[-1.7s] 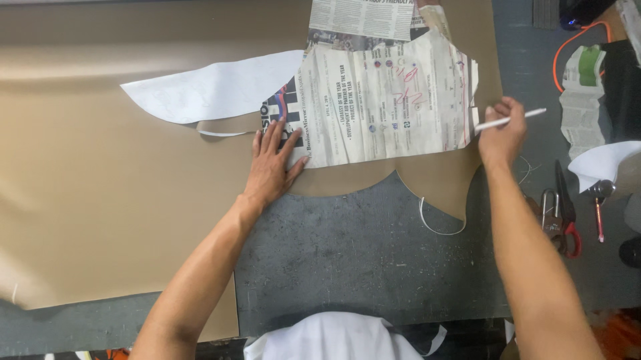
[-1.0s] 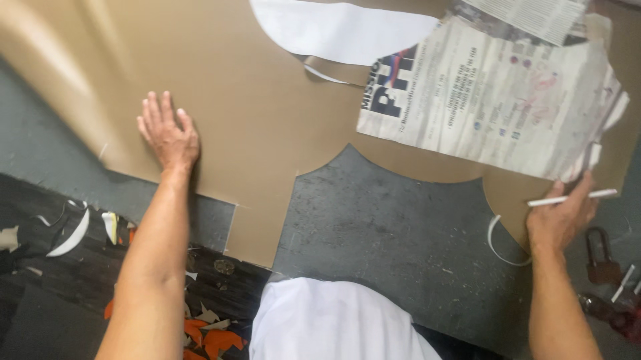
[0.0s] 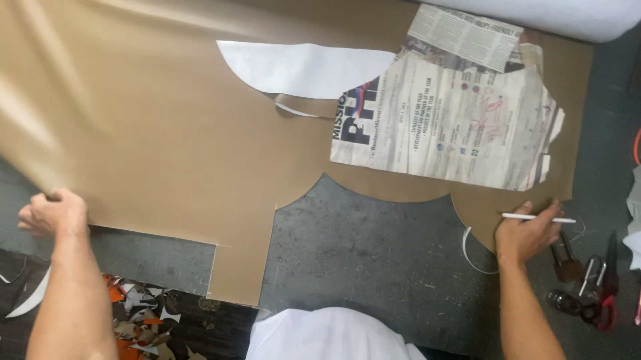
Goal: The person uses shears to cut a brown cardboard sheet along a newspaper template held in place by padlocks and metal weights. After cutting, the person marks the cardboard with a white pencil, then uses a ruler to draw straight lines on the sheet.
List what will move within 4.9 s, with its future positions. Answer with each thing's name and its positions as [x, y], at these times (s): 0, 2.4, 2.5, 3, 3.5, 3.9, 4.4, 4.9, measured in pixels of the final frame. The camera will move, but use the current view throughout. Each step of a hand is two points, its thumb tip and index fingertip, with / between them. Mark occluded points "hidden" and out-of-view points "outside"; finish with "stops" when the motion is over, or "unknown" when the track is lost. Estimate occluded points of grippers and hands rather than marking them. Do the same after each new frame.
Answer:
large brown sheet with white rolled end: [215, 140] [451, 24] [451, 24] [399, 40] [323, 47] stops
newspaper template with red writing: [446, 120] [446, 120] [446, 120] [446, 120] [484, 128] [493, 141] [499, 49] outside
white pencil: [539, 218] [621, 210] [601, 198] [601, 199] [612, 185] [579, 171] [603, 108] outside
long white curved cutout: [301, 69] [301, 69] [301, 69] [301, 69] [301, 69] [301, 69] [288, 89] [340, 32]
curved brown strip with white edge: [303, 106] [303, 106] [303, 106] [303, 106] [303, 106] [303, 106] [310, 127] [373, 55]
newspaper pattern with text columns and photo: [463, 40] [463, 40] [463, 40] [463, 40] [463, 40] [463, 40] outside [453, 2]
rounded newspaper pattern with colorful print: [531, 52] [531, 52] [531, 52] [531, 52] [531, 52] [531, 52] outside [590, 28]
right hand: [525, 204]/[560, 197] [600, 201]/[621, 189] [589, 193]/[603, 181] [589, 191]/[603, 186] [592, 174]/[608, 168] [556, 158]/[568, 154] [588, 99]/[589, 100] outside

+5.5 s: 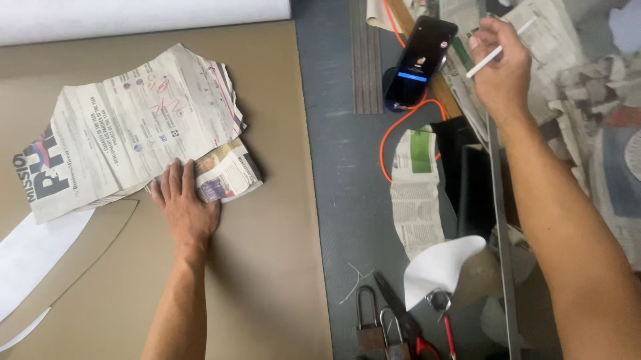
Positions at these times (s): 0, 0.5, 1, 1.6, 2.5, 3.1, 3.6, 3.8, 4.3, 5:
newspaper template with red writing: [130, 130] [130, 130] [149, 138] [184, 183] outside [204, 354] [203, 355] [203, 353] [197, 349] [208, 348]
white pencil: [501, 48] [472, 38] [512, 169] [466, 322] outside outside [354, 279] [352, 276] [342, 271] [342, 271]
rounded newspaper pattern with colorful print: [220, 172] [224, 161] [217, 200] stops
left hand: [212, 190]/[188, 159] [209, 191]/[187, 159] [196, 192]/[194, 164] [247, 192]/[249, 192] outside/[290, 352] outside/[289, 345] outside/[287, 346] outside/[289, 345] outside/[291, 341] [309, 359]/[296, 338]
right hand: [474, 40]/[480, 18] [458, 22]/[460, 26] [478, 157]/[485, 148] [438, 307]/[439, 290] outside outside/[355, 352] [360, 296]/[336, 271] [365, 290]/[338, 267] [305, 355]/[295, 327] outside/[326, 312]

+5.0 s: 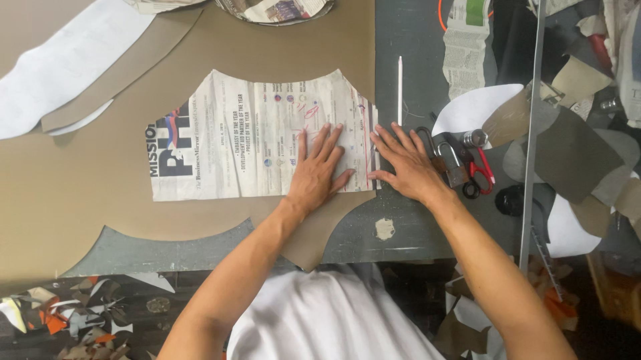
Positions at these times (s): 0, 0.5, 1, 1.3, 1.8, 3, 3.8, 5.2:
left hand: [349, 172]/[338, 153] [357, 187]/[360, 147] [360, 187]/[359, 147] [366, 184]/[357, 143] [364, 187]/[367, 133] [364, 189]/[370, 127] [366, 188]/[370, 126] [362, 193]/[370, 127]
right hand: [370, 179]/[372, 135] [374, 184]/[374, 136] [375, 187]/[374, 137] stops

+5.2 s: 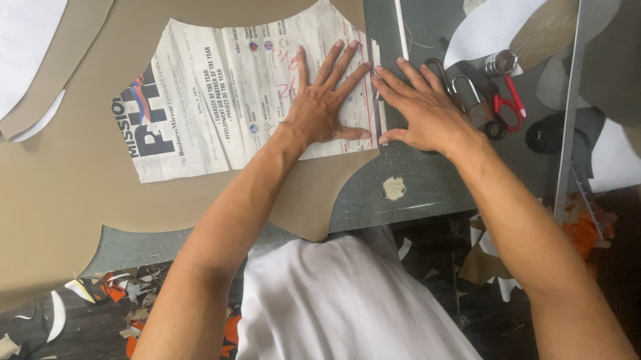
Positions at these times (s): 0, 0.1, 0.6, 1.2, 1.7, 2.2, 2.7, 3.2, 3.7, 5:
rusty brown padlock: [437, 77] [437, 77] [437, 77] [437, 77] [437, 77] [437, 77] [437, 77] [424, 106] [436, 106] [332, 43]
silver padlock: [471, 103] [471, 103] [471, 103] [471, 103] [471, 103] [471, 103] [471, 103] [471, 103] hidden [473, 116]
dark round metal weight: hidden hidden hidden hidden hidden [430, 151] [370, 119] [366, 112] stops
left hand: [367, 149]/[369, 65] [367, 151]/[369, 65] [363, 153]/[369, 64] [363, 153]/[370, 61] [361, 155]/[371, 62] [361, 154]/[370, 62] [358, 154]/[368, 61] [354, 158]/[361, 56] [369, 112]/[337, 46] [254, 145]/[237, 122]
right hand: [383, 145]/[375, 81] [383, 145]/[375, 81] [384, 147]/[375, 83] [381, 146]/[375, 81] [384, 145]/[380, 82] [414, 159]/[433, 129] [363, 134]/[366, 100] [431, 131]/[442, 97] [437, 121]/[458, 97] [461, 134]/[482, 109]

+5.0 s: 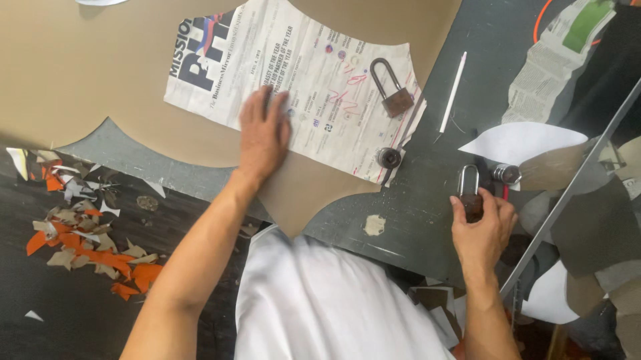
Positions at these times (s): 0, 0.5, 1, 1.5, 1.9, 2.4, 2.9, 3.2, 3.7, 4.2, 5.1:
silver padlock: [469, 195] [446, 177] [230, 77] [201, 72] stops
chrome socket weight: [507, 174] [507, 174] [507, 174] [507, 174] [522, 137] [505, 92] [268, 27] outside stops
left hand: [285, 121]/[283, 95] [180, 86]/[169, 56] [150, 84]/[147, 45] [153, 54]/[151, 24] [186, 29]/[191, 13] [190, 32]/[177, 9] [184, 30]/[174, 25] [183, 29]/[175, 25] [175, 21]/[171, 23] [170, 74]/[170, 54] [302, 149]/[291, 128]
right hand: [452, 204]/[478, 193] [429, 184]/[450, 176] [223, 88]/[239, 69] [316, 98]/[322, 82] [499, 137]/[531, 127] [474, 90]/[504, 75] [248, 35]/outside outside [450, 149]/[487, 133] [548, 269]/[567, 265] outside

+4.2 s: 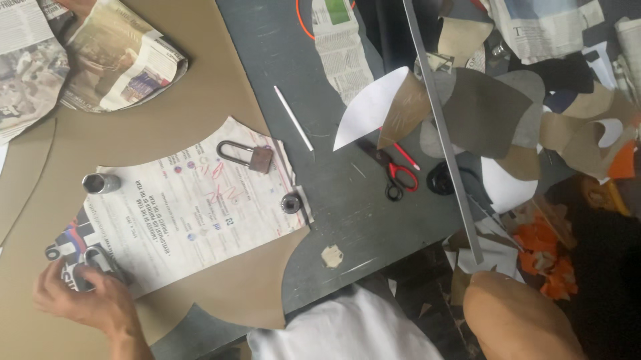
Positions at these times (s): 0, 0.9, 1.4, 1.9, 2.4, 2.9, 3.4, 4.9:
white pencil: [293, 118] [293, 118] [293, 118] [293, 118] [293, 118] [293, 118] [293, 118] [517, 225]
silver padlock: [105, 266] [105, 266] [105, 266] [105, 266] [105, 266] [121, 255] [119, 267] [108, 261]
chrome socket weight: hidden [510, 59] [477, 68] [434, 80] [196, 227] [192, 237] stops
left hand: [88, 282]/[75, 268] [243, 249]/[221, 242] [246, 241]/[223, 235] [177, 272]/[153, 268] [114, 305]/[95, 295] [117, 311]/[95, 296] [89, 308]/[71, 298] [63, 226]/[61, 233]
right hand: [470, 192]/[477, 180] [505, 69]/[517, 57] unknown

